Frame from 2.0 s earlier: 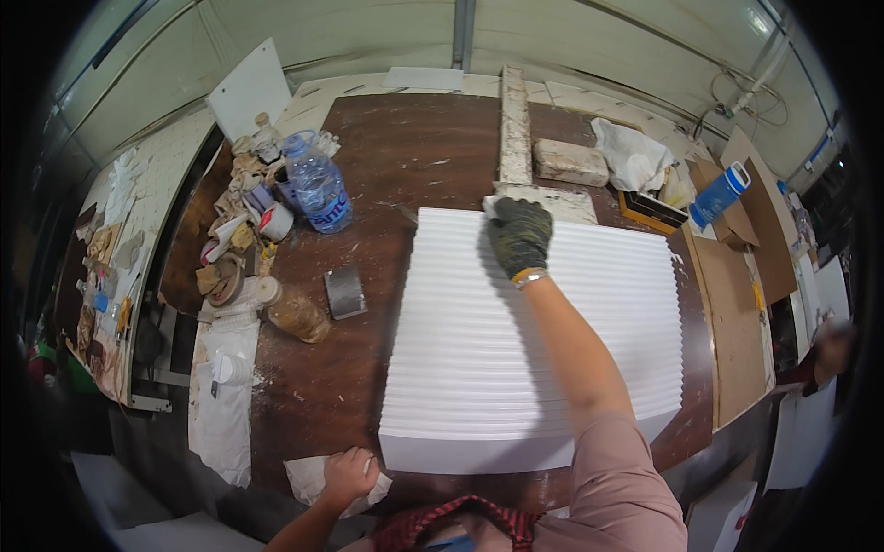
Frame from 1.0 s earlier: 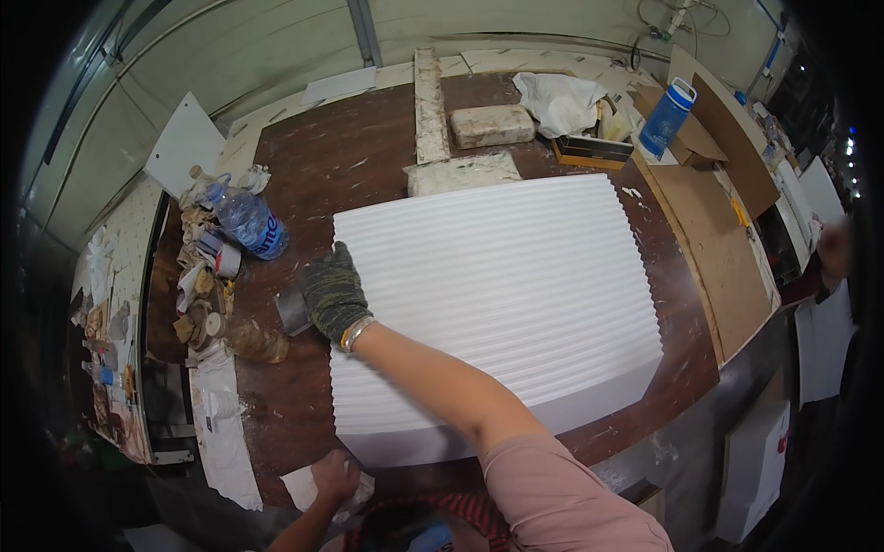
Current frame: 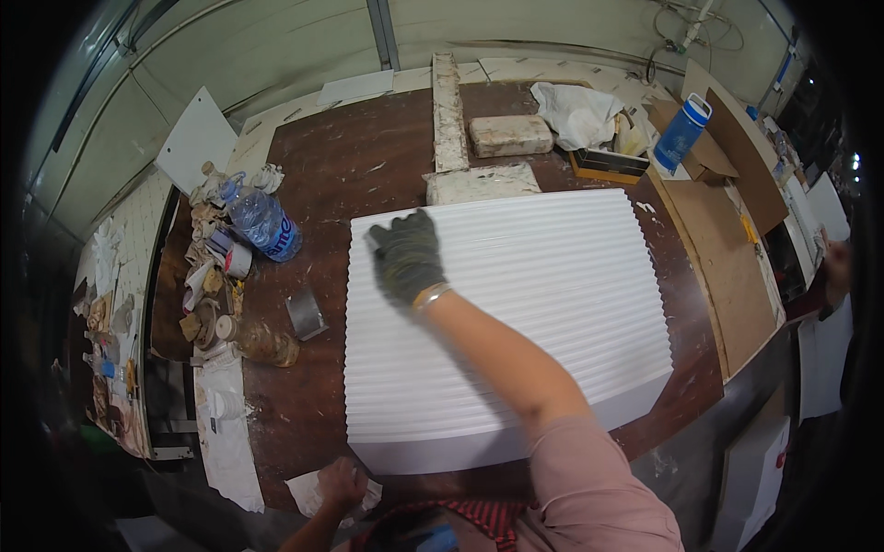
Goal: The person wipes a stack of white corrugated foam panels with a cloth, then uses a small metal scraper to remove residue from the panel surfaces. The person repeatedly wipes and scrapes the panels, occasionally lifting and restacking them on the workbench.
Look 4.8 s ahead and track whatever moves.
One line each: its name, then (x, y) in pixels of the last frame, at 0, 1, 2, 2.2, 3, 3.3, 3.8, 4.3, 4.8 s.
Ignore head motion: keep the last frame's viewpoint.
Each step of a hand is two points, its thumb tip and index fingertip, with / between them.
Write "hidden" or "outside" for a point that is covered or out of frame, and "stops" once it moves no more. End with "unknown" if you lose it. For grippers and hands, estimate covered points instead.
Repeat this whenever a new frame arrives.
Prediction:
small metal scraper: (370, 239) (588, 195) (630, 184) (514, 258) (546, 232) (655, 206) (550, 230) (621, 242) (598, 227)
left hand: (360, 470)/(354, 469) (349, 469)/(343, 467) (347, 464)/(342, 459) (345, 464)/(341, 454) (345, 463)/(340, 452) (346, 463)/(341, 453) (345, 464)/(341, 455) (346, 463)/(340, 462) (344, 462)/(339, 463)
right hand: (376, 239)/(380, 236) (595, 205)/(593, 194) (631, 182)/(632, 181) (521, 265)/(514, 249) (562, 245)/(555, 232) (657, 214)/(661, 207) (557, 247)/(558, 238) (625, 250)/(624, 243) (607, 240)/(605, 228)

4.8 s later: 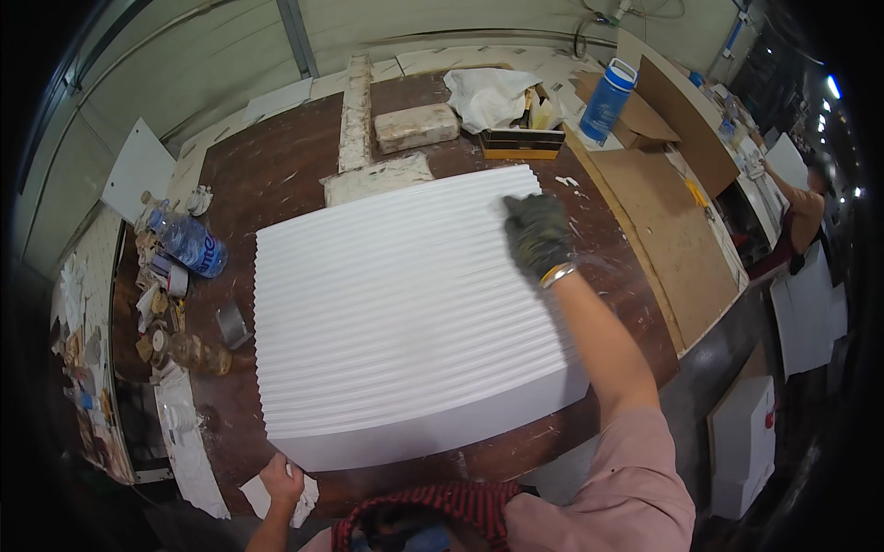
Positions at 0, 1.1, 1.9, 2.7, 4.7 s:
small metal scraper: (500, 207) (588, 227) (435, 264) (413, 436) (259, 320)
left hand: (291, 464)/(286, 465) (295, 464)/(289, 465) (297, 461)/(292, 462) (384, 431)/(397, 412) (244, 318)/(257, 304)
right hand: (510, 219)/(508, 208) (585, 235)/(589, 226) (461, 267)/(454, 259) (416, 460)/(382, 393) (576, 378)/(590, 366)

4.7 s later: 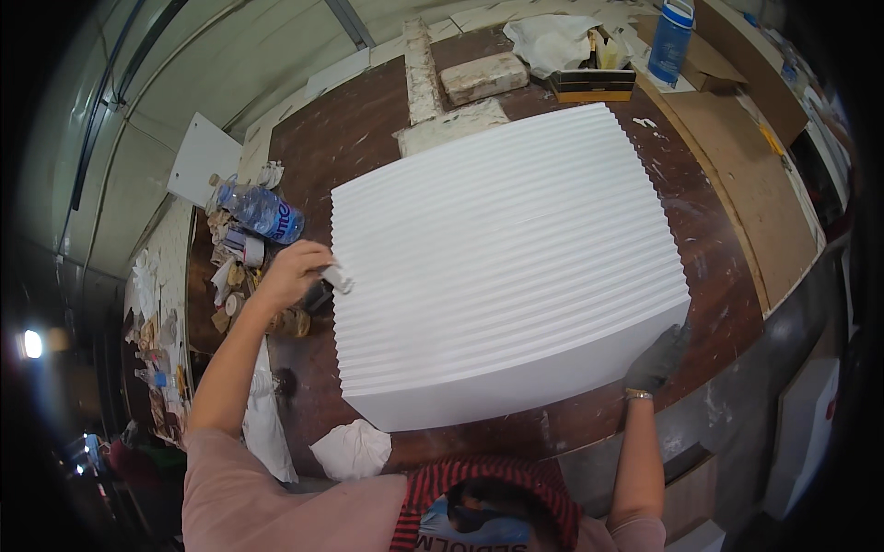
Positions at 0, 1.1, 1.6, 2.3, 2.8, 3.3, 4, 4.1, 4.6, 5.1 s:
small metal scraper: (337, 277) (333, 276) (317, 279) (365, 283) (408, 291) (361, 259) (650, 173) (667, 185) (416, 284) (542, 311)
left hand: (322, 276)/(335, 260) (318, 273)/(330, 258) (302, 276)/(312, 263) (336, 281)/(346, 265) (390, 285)/(403, 271) (348, 260)/(357, 243) (630, 169)/(648, 160) (646, 181)/(664, 171) (400, 277)/(415, 266) (521, 299)/(542, 292)

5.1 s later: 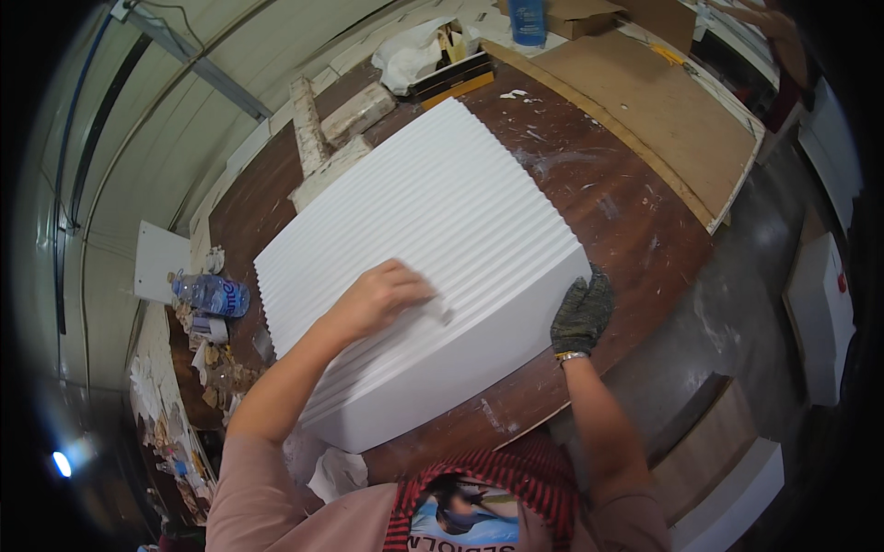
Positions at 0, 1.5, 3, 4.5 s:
small metal scraper: (438, 309) (585, 232) (313, 262) (417, 168)
left hand: (415, 304)/(430, 292) (567, 224)/(581, 218) (309, 274)/(304, 265) (395, 177)/(387, 168)
right hand: (579, 281)/(590, 265) (577, 278)/(591, 263) (609, 277)/(622, 261) (585, 302)/(602, 289)

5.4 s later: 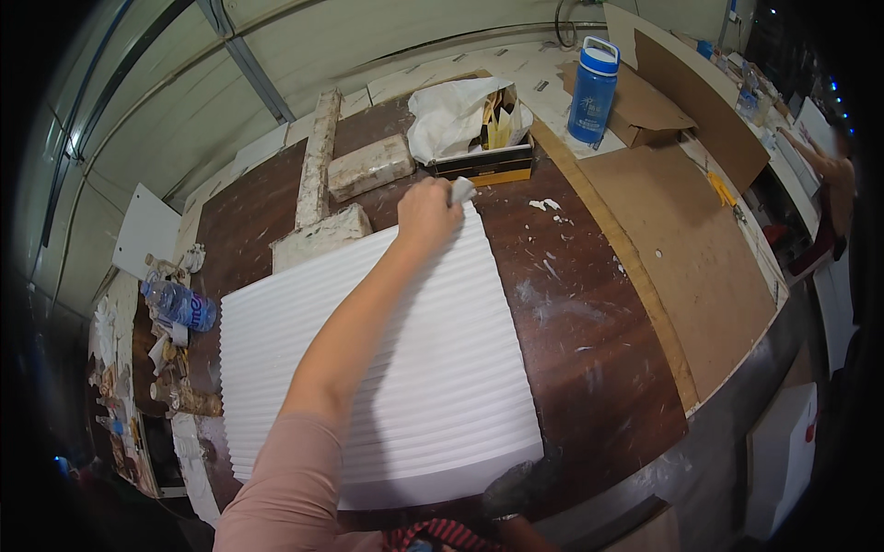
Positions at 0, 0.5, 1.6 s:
left hand: (460, 209)/(451, 195) (339, 249)/(333, 243) (275, 517)/(258, 496)
right hand: (531, 458)/(546, 442) (530, 443)/(556, 436) (587, 397)/(601, 378)

